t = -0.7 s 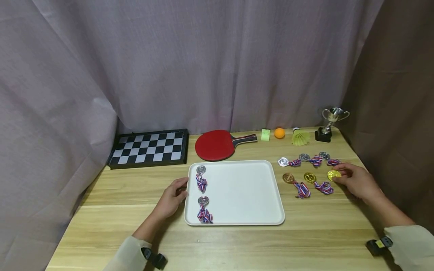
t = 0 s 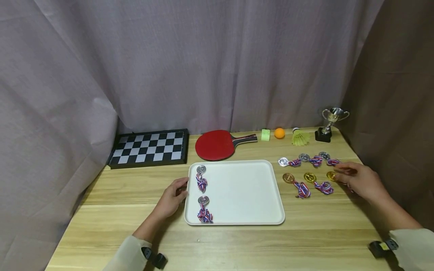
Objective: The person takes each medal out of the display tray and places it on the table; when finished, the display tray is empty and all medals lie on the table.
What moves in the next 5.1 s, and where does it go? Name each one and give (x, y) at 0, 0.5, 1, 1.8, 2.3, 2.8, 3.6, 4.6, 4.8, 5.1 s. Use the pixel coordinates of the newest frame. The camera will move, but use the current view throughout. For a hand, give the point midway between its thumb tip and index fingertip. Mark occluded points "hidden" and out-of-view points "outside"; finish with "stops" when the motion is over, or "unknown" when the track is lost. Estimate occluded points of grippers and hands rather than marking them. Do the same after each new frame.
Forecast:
silver medal with striped ribbon: (203, 201) (203, 201) (203, 201) (203, 201) (203, 201) (203, 200) (210, 200) (251, 199) (273, 201) (296, 210)
right hand: (340, 169) (309, 169) (265, 181) (213, 198) (214, 202) (211, 199) (217, 198) (255, 194) (276, 197) (298, 205)

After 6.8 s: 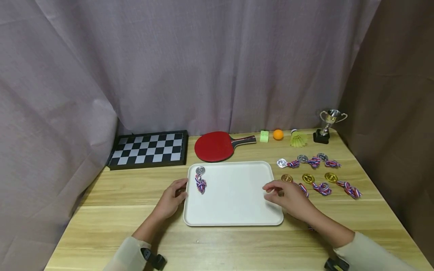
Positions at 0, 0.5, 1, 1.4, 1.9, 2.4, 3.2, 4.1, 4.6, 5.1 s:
silver medal with striped ribbon: (200, 171) (200, 171) (200, 171) (200, 171) (201, 173) (202, 175) (215, 174) (300, 187) (327, 205) (323, 206)
right hand: (270, 192) (237, 181) (213, 173) (208, 171) (209, 173) (211, 173) (223, 171) (305, 182) (333, 200) (328, 202)

